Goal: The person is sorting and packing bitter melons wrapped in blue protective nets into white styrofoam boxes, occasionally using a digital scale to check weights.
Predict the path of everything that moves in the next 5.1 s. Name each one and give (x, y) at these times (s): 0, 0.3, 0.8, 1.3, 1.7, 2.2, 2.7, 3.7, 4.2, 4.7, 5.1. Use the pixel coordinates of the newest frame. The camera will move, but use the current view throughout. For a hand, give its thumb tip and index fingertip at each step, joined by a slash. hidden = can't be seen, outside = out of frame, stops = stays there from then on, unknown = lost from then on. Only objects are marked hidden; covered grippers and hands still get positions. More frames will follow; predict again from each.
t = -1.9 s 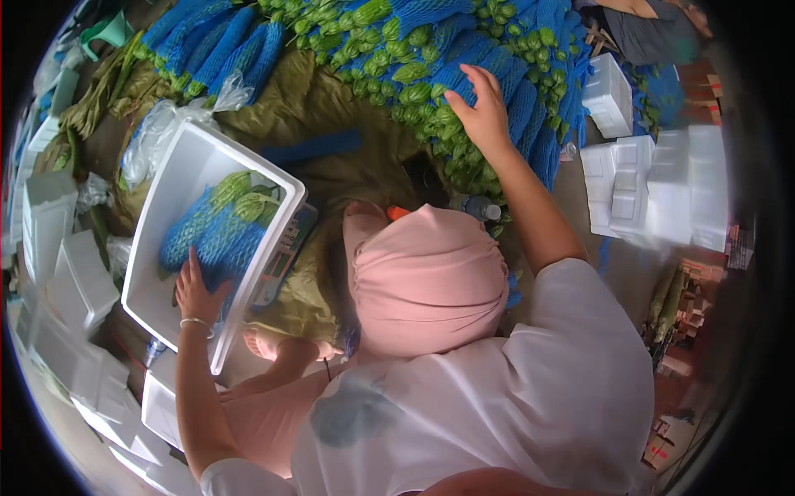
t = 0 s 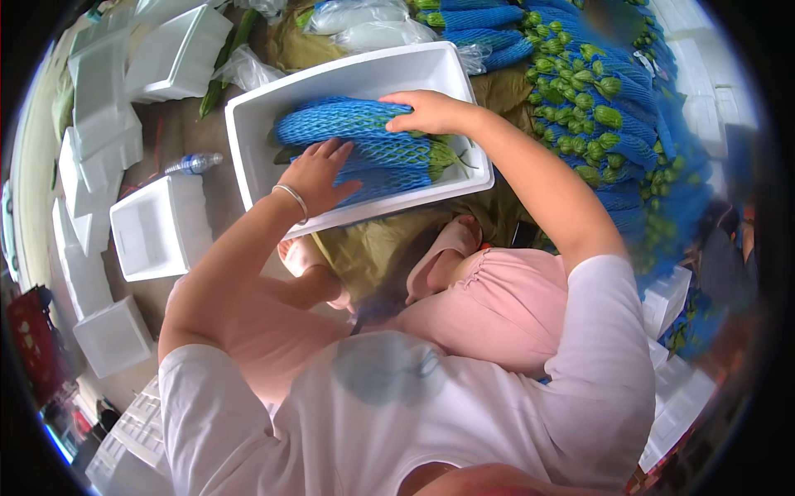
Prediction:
bitter melon in blue net: (354, 120) (358, 119) (358, 125) (212, 134) (223, 123) (221, 125) (361, 56) hidden hidden hidden (342, 5)
bitter melon in blue net: hidden hidden (346, 104) (342, 114) (343, 111) (345, 113) (366, 116) stops
bitter melon in blue net: hidden hidden hidden hidden hidden hidden hidden hidden (654, 236) (462, 102) (347, 89)
left hand: (353, 184)/(347, 140) (341, 137)/(341, 103) (316, 152)/(316, 115) (188, 109)/(211, 113) (207, 114)/(230, 117) (207, 114)/(228, 117) (324, 110)/(305, 76) (311, 109)/(317, 65) (276, 144)/(280, 106) (374, 136)/(357, 97) (378, 155)/(363, 115)
right hand: (393, 123)/(383, 99) (401, 104)/(396, 95) (395, 122)/(393, 118) (384, 136)/(390, 110) (378, 120)/(384, 98) (422, 118)/(422, 102) (445, 161)/(444, 136) (599, 242)/(616, 250) (647, 275)/(640, 267) (546, 164)/(552, 126) (397, 96)/(403, 64)

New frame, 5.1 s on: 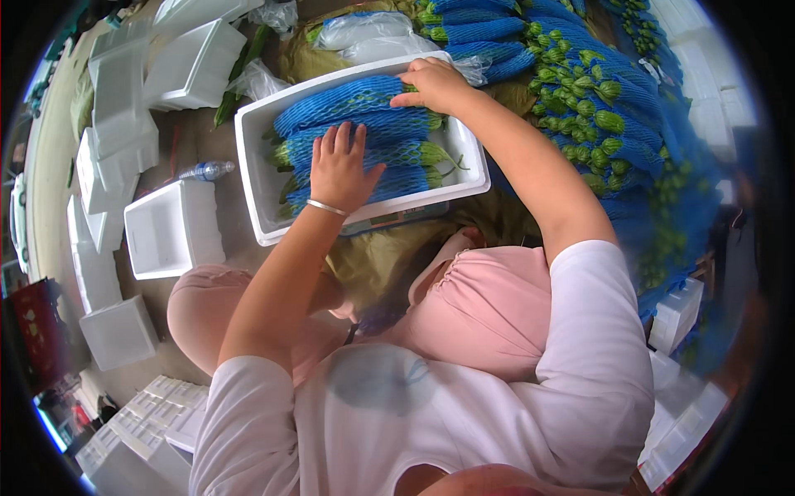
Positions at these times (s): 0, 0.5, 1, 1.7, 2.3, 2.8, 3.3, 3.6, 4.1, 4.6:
white styrofoam box: (363, 146) (363, 146) (363, 146) (363, 146) (363, 146) (363, 146) (363, 146) (363, 146) (349, 146) (344, 131)
bitter melon in blue net: hidden hidden hidden hidden (620, 175) (354, 177) (353, 202) (349, 185) (309, 186) (309, 186)
left hand: (377, 165)/(362, 126) (377, 161)/(359, 122) (369, 158)/(356, 126) (264, 165)/(243, 138) (289, 137)/(284, 113) (250, 126)/(243, 96) (329, 170)/(320, 127) (357, 181)/(347, 138) (266, 164)/(232, 158) (235, 168)/(238, 167)
right hand: (396, 108)/(402, 77) (437, 97)/(429, 73) (412, 76)/(413, 56) (591, 208)/(629, 225) (605, 226)/(622, 182) (410, 165)/(384, 136) (447, 148)/(454, 134) (404, 154)/(422, 138) (467, 157)/(469, 144) (480, 106)/(480, 104)

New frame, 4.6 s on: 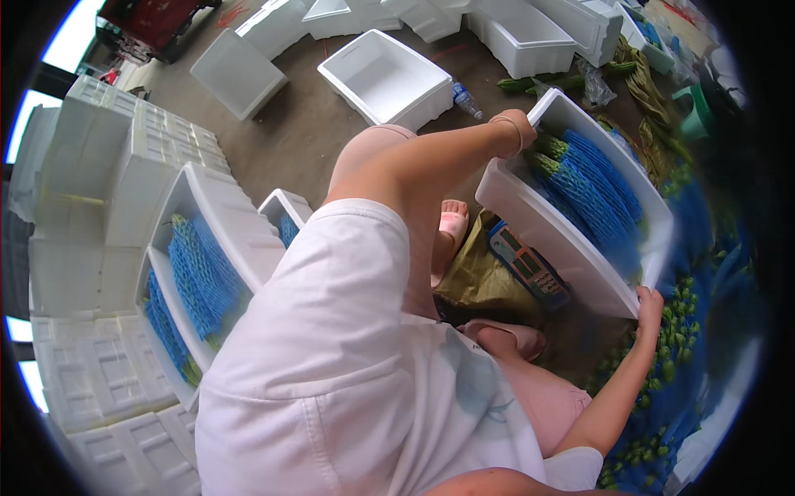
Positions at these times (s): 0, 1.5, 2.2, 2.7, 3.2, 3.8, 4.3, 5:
white styrofoam box: (578, 205) (161, 240) hidden hidden hidden hidden hidden hidden
white styrofoam box: (385, 81) (385, 81) (420, 53) (611, 237) (593, 224) (594, 235) stops
left hand: (527, 135)/(521, 134) (128, 39)/(132, 21) (416, 91)/(408, 81) (525, 145)/(544, 152) (525, 238)/(559, 225) (568, 228)/(583, 229) (601, 284)/(609, 290) (570, 258)/(594, 251)
right hand: (640, 288)/(638, 287) (538, 101)/(516, 92) (598, 279)/(606, 260) (631, 306)/(650, 267) (558, 276)/(563, 267) (551, 446)/(556, 465) (516, 465)/(495, 482) outside/(516, 495)

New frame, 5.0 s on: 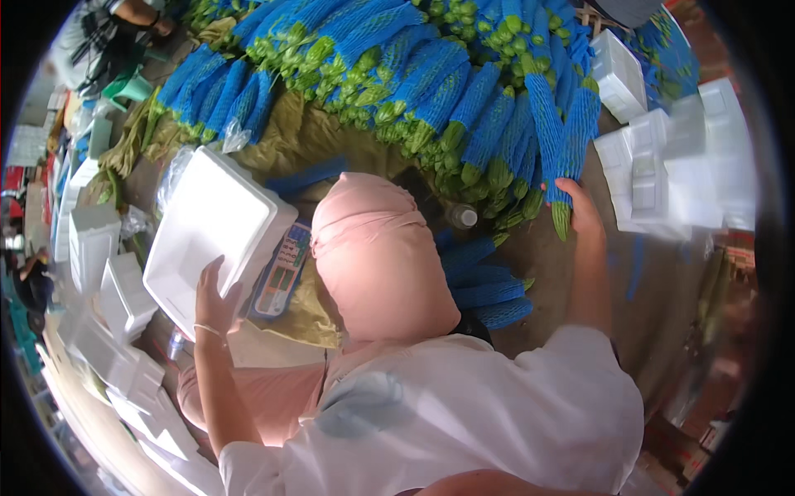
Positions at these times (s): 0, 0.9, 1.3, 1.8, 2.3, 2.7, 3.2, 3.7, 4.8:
bitter melon in blue net: (547, 136) (205, 238) (208, 235) (211, 244) (208, 246) (225, 239) stops
bitter melon in blue net: (579, 130) (210, 250) (223, 261) stops
ice pack in clear plastic bag: (180, 175) (180, 175) (180, 175) (180, 175) (180, 175) (180, 175) (179, 175) hidden (202, 212)
left hand: (235, 286)/(222, 260) (244, 286)/(241, 273) (243, 286)/(239, 273) (245, 288)/(240, 274) (247, 287)/(239, 274) (251, 314)/(232, 289) (227, 321)/(210, 284) (151, 270)/(107, 292) (255, 284)/(239, 271)
right hand: (558, 181)/(551, 176) (253, 224)/(217, 220) (242, 215)/(214, 199) (228, 232)/(218, 224) (238, 239)/(232, 230) (174, 191)/(177, 182) (177, 146)/(182, 146) unknown

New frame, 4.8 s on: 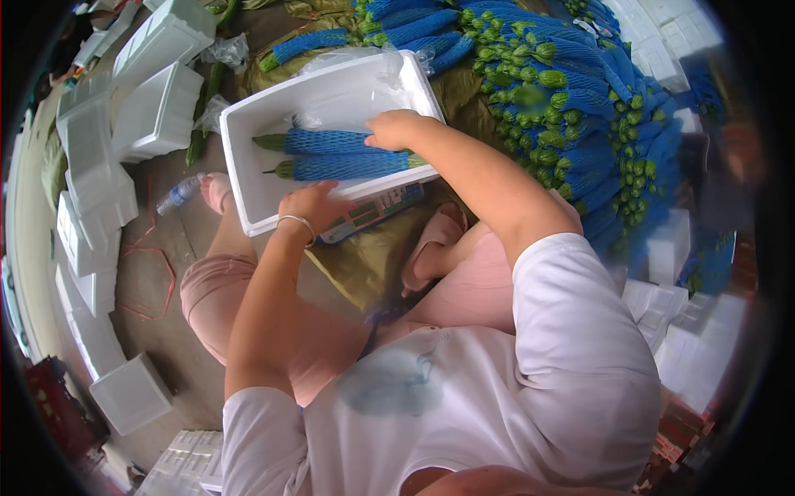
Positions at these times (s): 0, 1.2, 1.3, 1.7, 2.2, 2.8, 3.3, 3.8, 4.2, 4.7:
bitter melon in blue net: hidden (637, 223) (637, 222) (401, 67) (346, 160) (339, 167) (345, 153) (353, 163) stops
bitter melon in blue net: hidden hidden hidden hidden (622, 271) (367, 81) (385, 68) (328, 130) stops
left hand: (351, 205)/(332, 181) (641, 199)/(621, 187) (653, 195)/(632, 192) (316, 115)/(329, 47) (306, 189)/(324, 145) (332, 186)/(340, 147) (323, 162)/(343, 129) (323, 179)/(332, 151) (306, 145)/(311, 118) (330, 172)/(326, 165)
right hand: (370, 140)/(373, 125) (618, 303)/(617, 266) (612, 313)/(615, 264) (569, 283)/(566, 288) (627, 296)/(628, 299) (498, 65)/(472, 49) (504, 62)/(486, 52) (409, 145)/(399, 124) (474, 53)/(474, 65) (597, 261)/(599, 260)

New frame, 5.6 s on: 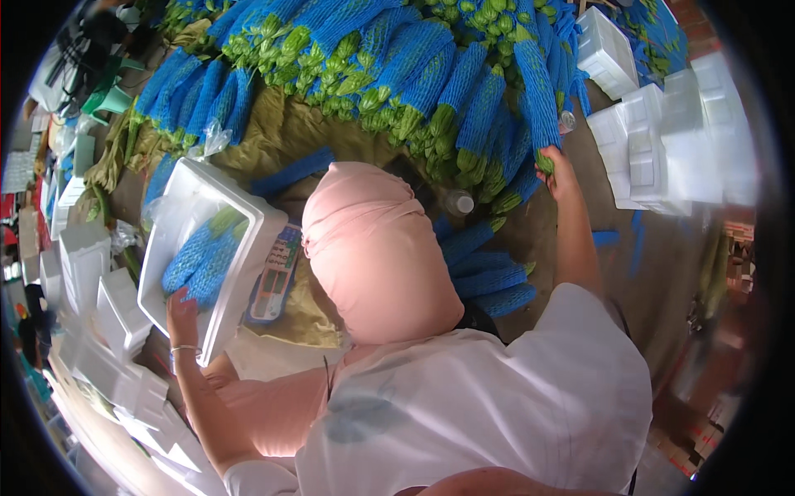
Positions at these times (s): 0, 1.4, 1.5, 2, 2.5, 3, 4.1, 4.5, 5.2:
bitter melon in blue net: (537, 97) (156, 378) (158, 379) (159, 330) (160, 262) (176, 246) (176, 254) stops
left hand: (191, 302)/(184, 290) (123, 395)/(122, 371) (123, 393)/(124, 371) (114, 341)/(113, 318) (133, 341)/(129, 327) (128, 347)/(123, 332) (185, 302)/(172, 293) (219, 288)/(203, 273) (243, 272)/(216, 250)
right hand: (542, 149)/(545, 141) (243, 234)/(233, 229) (251, 236)/(226, 234) (166, 327)/(157, 295) (195, 242)/(177, 220) (199, 216)/(192, 203) (246, 248)/(234, 228) (240, 246)/(230, 227) (214, 230)/(198, 202)

